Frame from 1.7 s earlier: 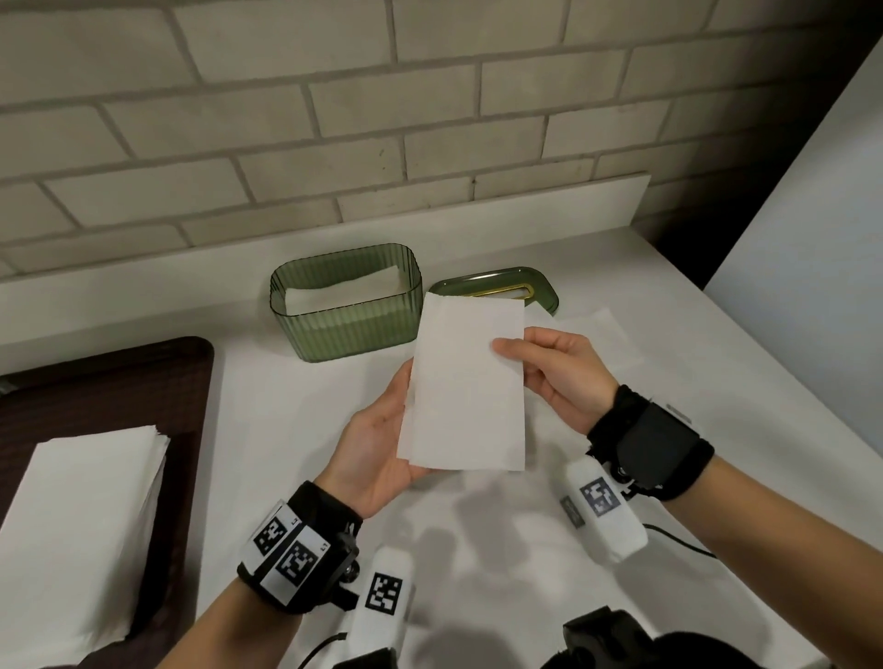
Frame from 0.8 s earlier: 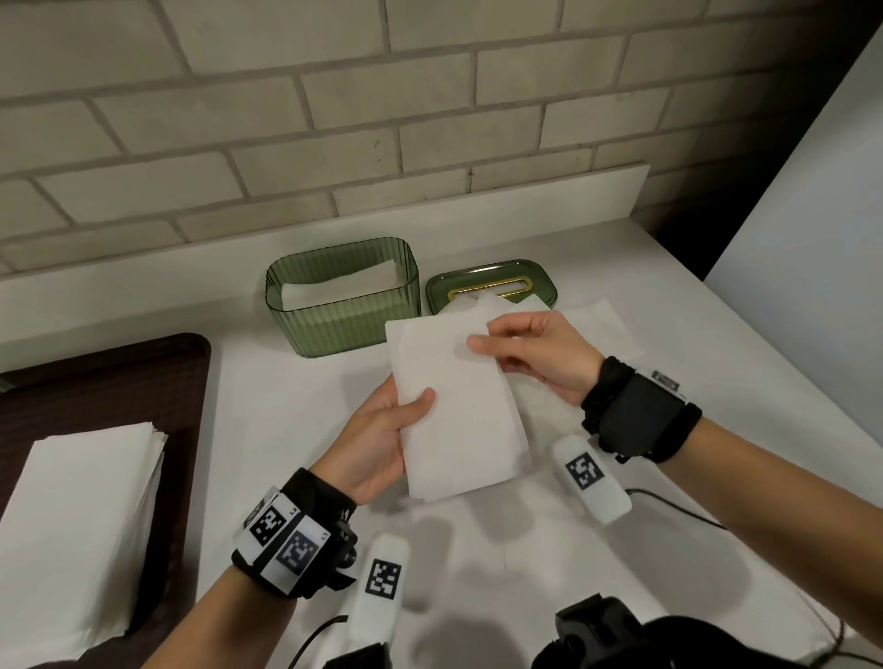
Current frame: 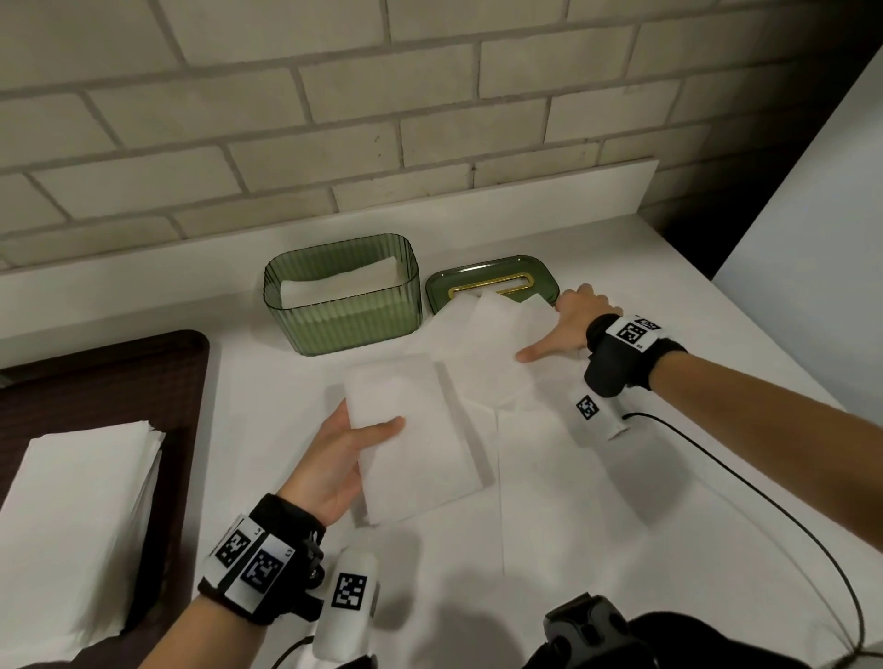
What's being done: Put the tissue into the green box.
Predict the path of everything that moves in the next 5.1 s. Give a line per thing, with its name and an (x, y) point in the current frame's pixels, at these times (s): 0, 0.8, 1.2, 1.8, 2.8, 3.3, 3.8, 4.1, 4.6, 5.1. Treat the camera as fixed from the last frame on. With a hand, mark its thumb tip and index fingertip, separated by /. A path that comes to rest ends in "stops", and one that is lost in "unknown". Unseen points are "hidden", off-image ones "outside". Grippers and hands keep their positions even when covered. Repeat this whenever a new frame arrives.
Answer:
thin bunch of white tissues: (413, 437) (445, 424) (427, 416) (337, 252) (351, 271) (341, 284) stops
thin bunch of white tissues: hidden hidden hidden hidden hidden hidden (492, 342) (492, 342) (494, 348) (445, 362)
left hand: (402, 424)/(400, 389) (409, 391)/(421, 355) (389, 362)/(427, 359) (305, 296)/(266, 256) (321, 266)/(328, 264) (326, 282)/(309, 313) (454, 378)/(453, 362) (503, 373)/(479, 327) (475, 357)/(494, 336) (445, 357)/(450, 326)
right hand: (516, 358)/(562, 313) (451, 357)/(439, 344) (418, 367)/(420, 353) (390, 220)/(407, 196) (367, 246)/(384, 262) (373, 242)/(394, 280) (564, 378)/(552, 370) (563, 376)/(559, 336) (560, 340)/(552, 314) (560, 354)/(551, 311)

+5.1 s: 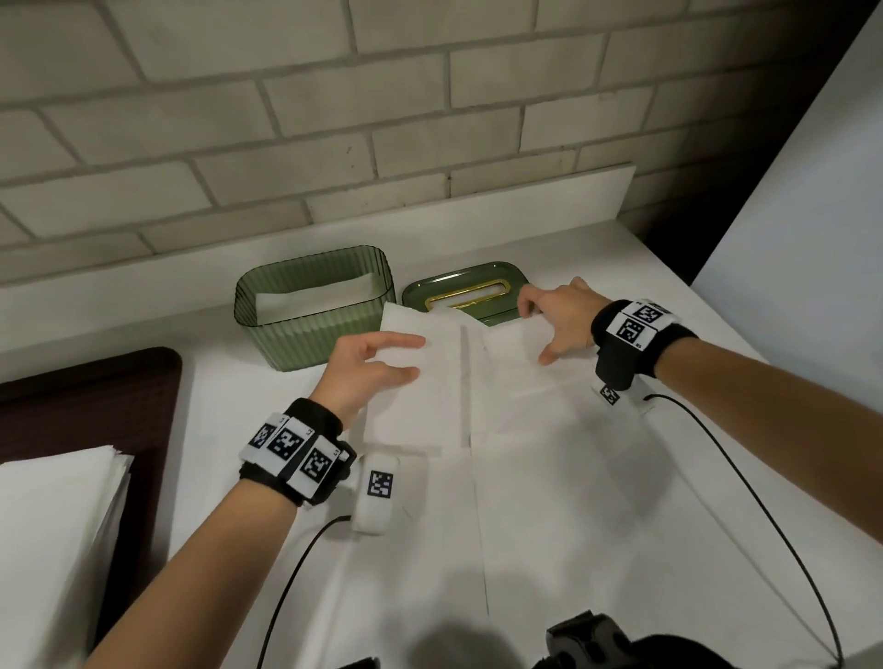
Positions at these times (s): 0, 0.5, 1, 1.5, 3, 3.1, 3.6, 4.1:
thin bunch of white tissues: (419, 377) (414, 368) (421, 348) (386, 368) (399, 380) (404, 375) (434, 368) (354, 425)
left hand: (420, 372)/(424, 339) (356, 321)/(402, 324) (397, 334)/(399, 303) (368, 358)/(310, 292) (348, 351)/(382, 337) (348, 331)/(399, 322) (420, 360)/(415, 334) (338, 417)/(287, 353)
right hand: (539, 364)/(529, 321) (487, 301)/(471, 274) (438, 320)/(449, 286) (471, 329)/(472, 307) (520, 299)/(521, 286) (499, 292)/(494, 284) (459, 341)/(467, 336) (513, 503)/(495, 428)

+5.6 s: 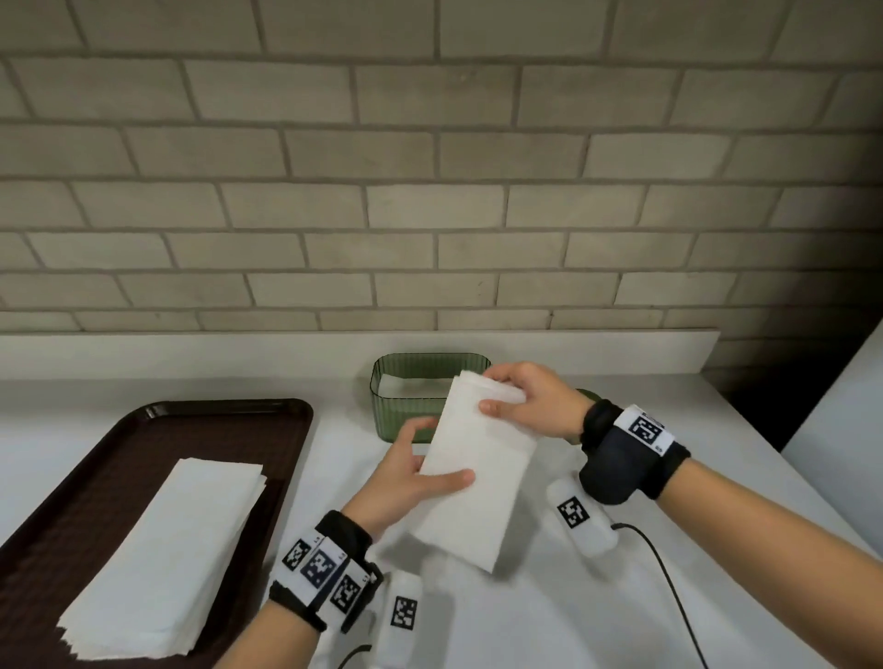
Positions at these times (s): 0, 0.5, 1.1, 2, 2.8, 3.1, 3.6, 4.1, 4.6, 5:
thin bunch of white tissues: (476, 469) (436, 365) (445, 386) (436, 387) stops
thin bunch of white tissues: hidden hidden hidden (539, 478) (462, 475) (488, 481) (480, 490) (459, 499) (400, 553) (388, 561)
left hand: (473, 474)/(445, 420) (396, 364)/(398, 362) (418, 383)/(405, 402) (541, 576)/(516, 512) (453, 467)/(467, 465) (466, 476)/(487, 468) (453, 458)/(486, 456) (450, 491)/(466, 477) (381, 535)/(398, 520) (378, 546)/(393, 536)
right hand: (479, 407)/(479, 400) (474, 357)/(469, 357) (438, 369)/(480, 403) (628, 567)/(596, 508) (588, 430)/(578, 430) (519, 452)/(509, 450) (502, 463)/(504, 465) (478, 472)/(484, 476) (541, 495)/(513, 457) (544, 482)/(541, 458)

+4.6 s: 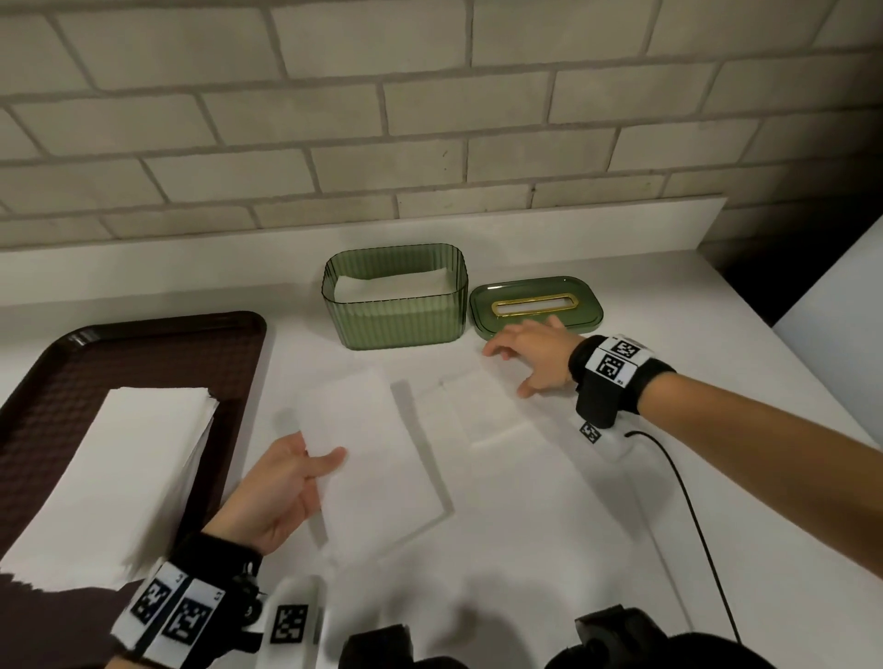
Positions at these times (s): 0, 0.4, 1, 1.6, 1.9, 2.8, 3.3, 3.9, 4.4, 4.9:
thin bunch of white tissues: (370, 462) (358, 471) (410, 396) (409, 401) (399, 405) (299, 460) (370, 388) (344, 384) (401, 421) (403, 399)
left hand: (345, 450)/(362, 432) (343, 460)/(360, 447) (370, 383)/(404, 371) (345, 373)/(400, 369) (375, 395)/(395, 379) (280, 441)/(297, 419) (310, 373)/(356, 362) (341, 378)/(353, 361) (380, 418)/(390, 407) (400, 411)/(385, 368)
right hand: (519, 391)/(489, 355) (520, 380)/(517, 356) (430, 383)/(408, 329) (434, 403)/(400, 343) (419, 397)/(397, 342) (450, 426)/(431, 382) (379, 364)/(388, 338) (398, 365)/(426, 322) (440, 406)/(432, 396) (432, 407)/(443, 374)

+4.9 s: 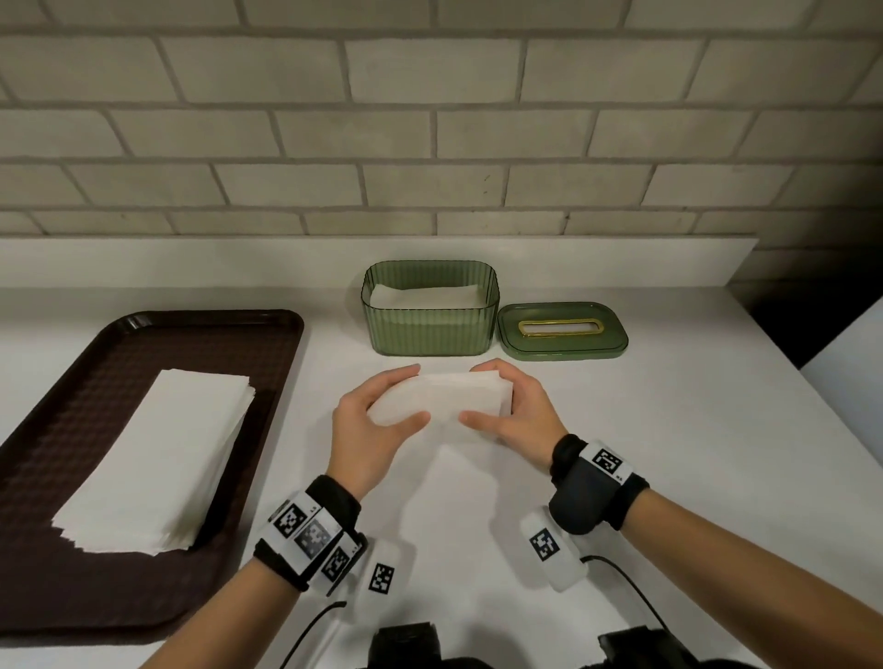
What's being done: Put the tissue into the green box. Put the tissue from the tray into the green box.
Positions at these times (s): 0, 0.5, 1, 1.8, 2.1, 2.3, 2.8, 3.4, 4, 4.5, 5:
green ribbed box: (430, 309) (430, 309) (430, 309) (430, 309) (432, 298) (434, 320) (426, 404) (432, 418) stops
green lid with gold slot: (561, 330) (561, 330) (561, 330) (561, 330) (561, 330) (561, 330) (561, 330) (561, 330) (578, 362) (576, 443) (586, 448)
thin bunch of white tissues: (441, 397) (447, 402) (444, 406) (432, 289) (428, 407) stops
thick stack of white tissues: (160, 459) (160, 459) (160, 459) (160, 459) (160, 459) (160, 459) (160, 459) (160, 459) (160, 459) (179, 445) (176, 445)
left hand: (428, 414)/(417, 372) (440, 404)/(430, 377) (416, 434)/(422, 403) (393, 289)/(392, 283) (421, 325)/(395, 320) (398, 340)/(388, 337) (393, 442)/(370, 442) (408, 477)/(369, 449) (203, 489)/(142, 439) (214, 490)/(143, 397) (188, 473)/(149, 426)
right hand: (459, 414)/(471, 383) (443, 412)/(461, 393) (458, 431)/(470, 397) (463, 289)/(470, 286) (474, 329)/(481, 320) (489, 345)/(487, 338) (500, 430)/(497, 427) (486, 428)/(494, 406) (546, 394)/(555, 359) (558, 460)/(575, 417) (459, 390)/(454, 361)

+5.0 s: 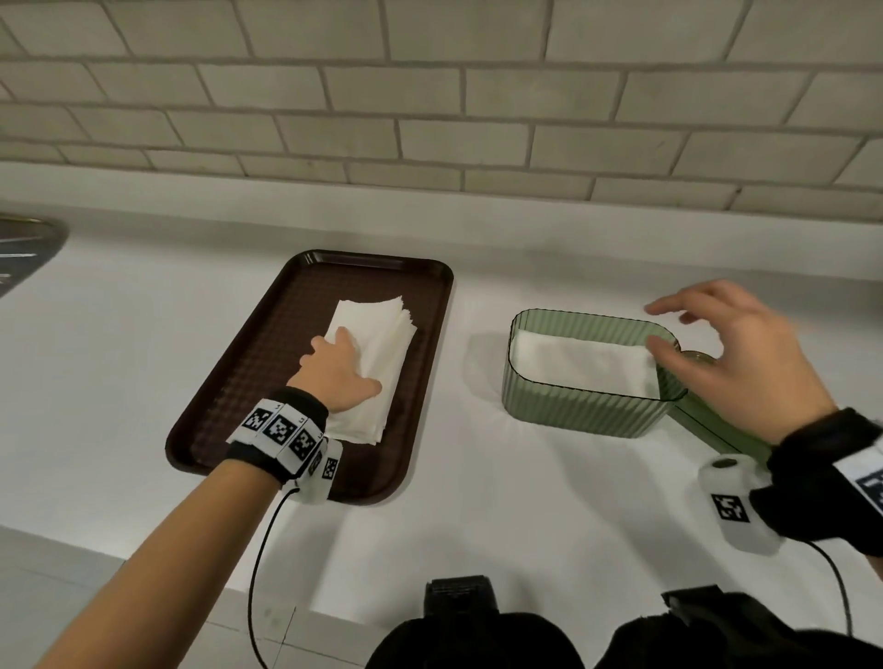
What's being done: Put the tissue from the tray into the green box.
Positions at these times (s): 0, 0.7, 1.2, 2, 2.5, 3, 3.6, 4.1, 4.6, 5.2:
thick stack of white tissues: (367, 361) (399, 310) (571, 382) (558, 387) (562, 383) (571, 414) (574, 431) (590, 464) (597, 461) (597, 343)
left hand: (377, 386)/(343, 343) (381, 330)/(372, 295) (530, 396)/(528, 358) (515, 407)/(519, 352) (562, 392)/(547, 344) (562, 435)/(537, 376) (548, 433)/(521, 365) (549, 456)/(555, 425) (558, 487)/(560, 441) (546, 318)/(523, 276)
right hand: (653, 345)/(649, 319) (574, 415)/(563, 382) (639, 348)/(584, 360) (644, 343)/(643, 326) (564, 382)/(580, 354) (558, 448)/(575, 398) (587, 472)/(588, 419) (618, 485)/(608, 425) (628, 507)/(628, 456) (656, 327)/(680, 294)

